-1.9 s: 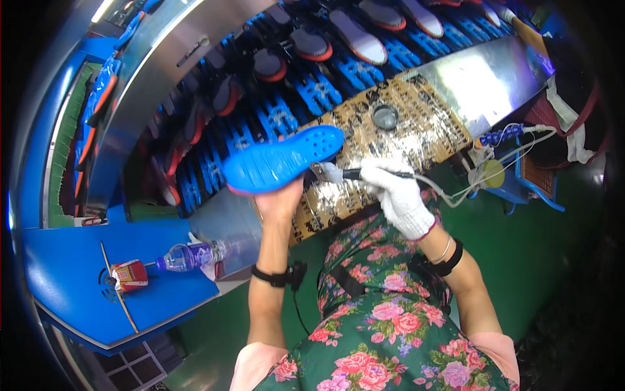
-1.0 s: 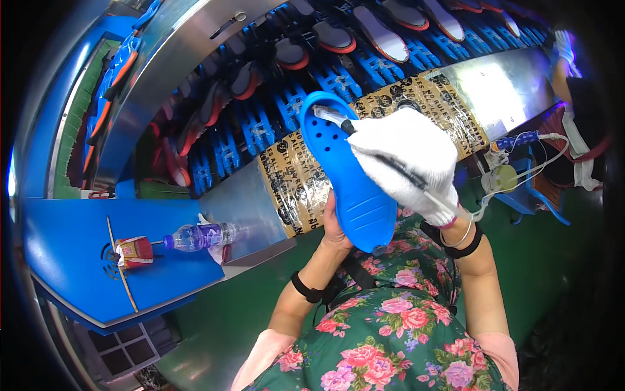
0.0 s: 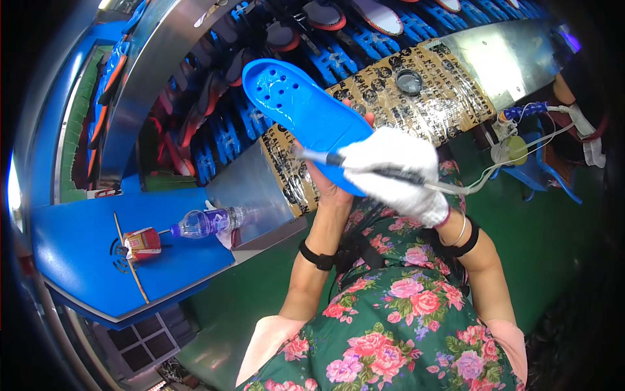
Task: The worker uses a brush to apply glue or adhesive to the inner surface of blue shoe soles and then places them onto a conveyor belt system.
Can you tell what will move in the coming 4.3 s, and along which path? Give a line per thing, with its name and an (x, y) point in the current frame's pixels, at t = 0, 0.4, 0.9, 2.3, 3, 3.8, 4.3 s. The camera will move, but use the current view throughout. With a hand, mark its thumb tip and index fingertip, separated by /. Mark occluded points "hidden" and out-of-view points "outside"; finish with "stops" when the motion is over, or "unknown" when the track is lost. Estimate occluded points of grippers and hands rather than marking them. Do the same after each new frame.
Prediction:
glue brush with tube: (347, 162) (353, 160) (354, 198) (358, 208) (371, 173) (410, 145) (364, 148)
blue shoe sole: (311, 119) (305, 118) (312, 116) (375, 130) (344, 106) (239, 124) (127, 45)
left hand: (287, 144)/(335, 103) (279, 141)/(327, 106) (272, 137)/(338, 100) (317, 122)/(371, 129) (300, 112)/(360, 104) (194, 176)/(267, 102) (97, 82)/(132, 48)
right hand: (356, 173)/(352, 162) (363, 179)/(359, 166) (364, 208)/(360, 198) (377, 229)/(362, 224) (379, 183)/(378, 171) (423, 154)/(415, 137) (371, 149)/(367, 138)

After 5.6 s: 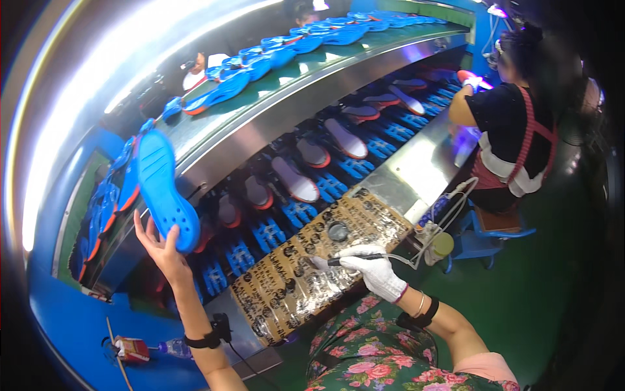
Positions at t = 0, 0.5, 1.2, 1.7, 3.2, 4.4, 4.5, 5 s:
glue brush with tube: (342, 261) (309, 268) (285, 291) (295, 273) (316, 308) (332, 282) (331, 282) (315, 279)
blue shoe sole: (166, 191) (293, 281) (296, 282) (294, 287) (286, 268) (273, 260) (270, 264) (294, 291)
left hand: (173, 224)/(143, 211) (266, 287)/(304, 272) (269, 293)/(296, 268) (260, 290)/(291, 265) (252, 267)/(293, 255) (260, 261)/(274, 247) (262, 268)/(268, 252) (277, 308)/(303, 283)
right hand: (345, 263)/(341, 255) (318, 275)/(314, 265) (296, 301)/(286, 294) (306, 288)/(300, 281) (326, 318)/(320, 311) (337, 283)/(333, 277) (337, 283)/(333, 278) (323, 284)/(318, 273)

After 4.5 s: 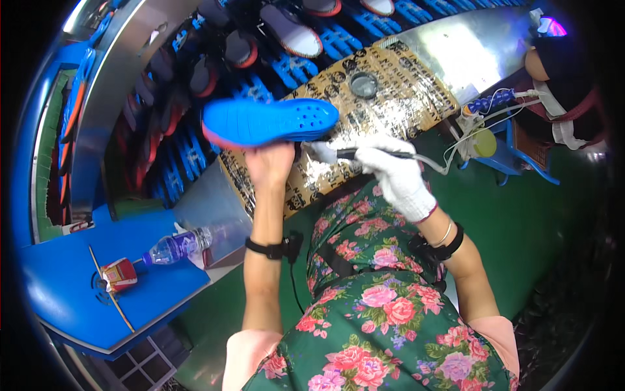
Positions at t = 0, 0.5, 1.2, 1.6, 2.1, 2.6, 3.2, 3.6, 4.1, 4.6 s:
glue brush with tube: (353, 153) (335, 148) (298, 154) (305, 142) (297, 174) (311, 168) (317, 199) (313, 222) (316, 201) (334, 168)
blue shoe sole: (270, 122) (301, 161) (302, 157) (286, 145) (264, 125) (254, 127) (282, 116) (301, 120) (327, 127) (303, 120)
left hand: (259, 128)/(267, 106) (276, 185)/(313, 149) (286, 170)/(316, 140) (262, 157)/(299, 125) (242, 146)/(296, 108) (230, 142)/(281, 104) (238, 135)/(303, 103) (245, 135)/(312, 109) (259, 126)/(321, 118) (265, 130)/(306, 113)
right hand: (362, 156)/(358, 147) (345, 156)/(339, 140) (316, 163)/(308, 151) (320, 162)/(313, 148) (316, 183)/(311, 175) (321, 192)/(316, 183) (331, 207)/(324, 198) (333, 228)/(323, 222) (332, 223)/(325, 220) (343, 178)/(336, 167)

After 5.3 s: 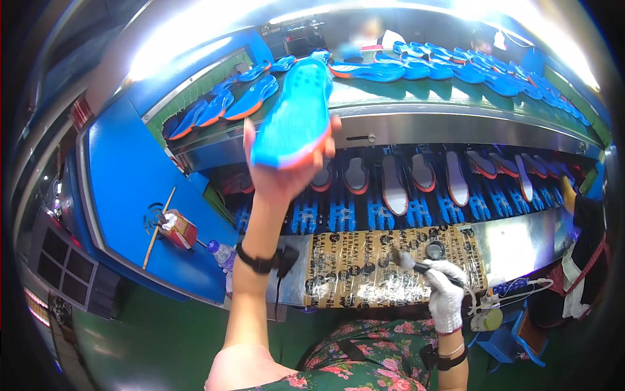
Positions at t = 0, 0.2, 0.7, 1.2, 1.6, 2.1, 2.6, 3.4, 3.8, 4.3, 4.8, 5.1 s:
glue brush with tube: (426, 269) (402, 272) (406, 271) (421, 275) (432, 271) (449, 259) (410, 261) (382, 273) (371, 289) (388, 282) (369, 300) (373, 301)
blue shoe sole: (295, 115) (294, 81) (286, 89) (286, 89) (286, 89) (286, 89) (286, 89) (286, 89) (286, 89) hidden hidden hidden
blue shoe sole: (366, 71) (366, 71) (366, 71) (373, 69) (343, 112) (373, 249) (386, 275) (383, 270) (369, 264) (367, 259) (359, 247) (361, 247)
left hand: (244, 121)/(319, 106) (255, 93)/(302, 91) (392, 88)/(373, 61) (370, 87)/(362, 74) (296, 128)/(292, 116) (367, 264)/(384, 251) (348, 257)/(401, 263) (350, 263)/(386, 257) (340, 265)/(369, 258) (335, 248)/(384, 262) (325, 240)/(372, 251) (330, 236)/(372, 245)
right hand: (429, 275)/(432, 266) (405, 278)/(407, 269) (411, 274)/(413, 268) (424, 277)/(425, 270) (438, 276)/(439, 269) (454, 265)/(456, 253) (413, 268)/(415, 256) (381, 294)/(380, 281) (377, 303)/(378, 292) (386, 299)/(388, 293) (372, 314)/(372, 307) (376, 314)/(377, 307)

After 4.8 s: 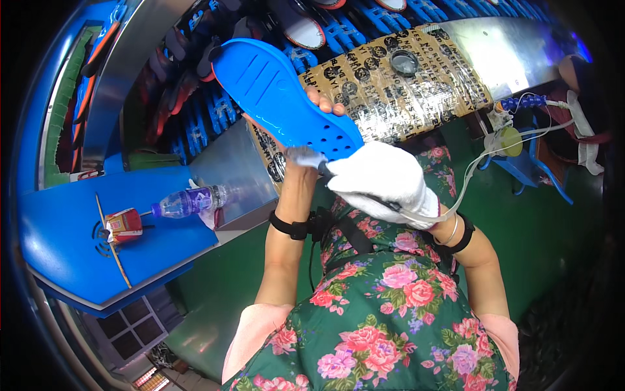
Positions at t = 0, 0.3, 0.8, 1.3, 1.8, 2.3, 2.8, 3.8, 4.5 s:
glue brush with tube: (330, 170) (338, 167) (342, 192) (357, 168) (379, 122) (370, 96) (337, 119) (339, 131) (331, 174)
blue shoe sole: (283, 103) (285, 102) (313, 104) (323, 101) (322, 142) (347, 122) (348, 117) (304, 92) (300, 92)
left hand: (243, 120)/(305, 98) (243, 112)/(302, 90) (263, 86)/(340, 87) (291, 82)/(346, 84) (281, 140)/(330, 128) (305, 132)/(376, 112) (326, 140)/(361, 119) (277, 110)/(332, 79) (265, 107)/(328, 76)
right hand: (346, 186)/(339, 179) (351, 183)/(347, 175) (356, 202)/(350, 193) (368, 169)/(364, 160) (393, 122)/(387, 112) (384, 109)/(380, 90) (360, 144)/(342, 126) (347, 158)/(342, 149) (345, 190)/(339, 181)

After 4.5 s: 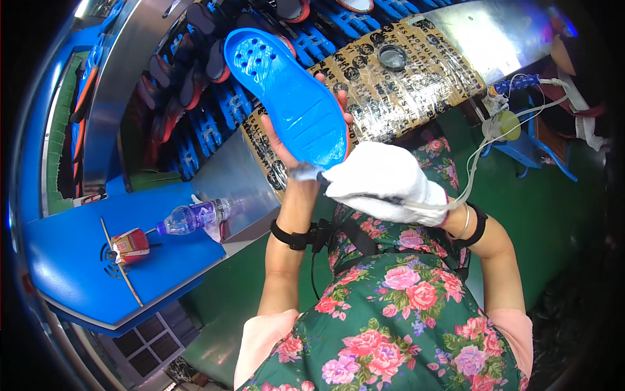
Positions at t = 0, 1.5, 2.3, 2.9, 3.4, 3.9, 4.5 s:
glue brush with tube: (328, 178) (334, 181) (390, 96) (356, 118) (374, 103) (388, 100) (397, 89)
blue shoe sole: (291, 98) (319, 83) (241, 98) (100, 43) stops
left hand: (258, 116)/(316, 79) (264, 93)/(339, 74) (193, 145)/(263, 80) (77, 87)/(114, 39) (90, 56)/(102, 51) outside outside
right hand: (344, 192)/(337, 184) (350, 192)/(344, 183) (394, 110)/(392, 96) (365, 122)/(362, 111) (382, 109)/(380, 99) (396, 103)/(395, 92) (402, 93)/(401, 82)

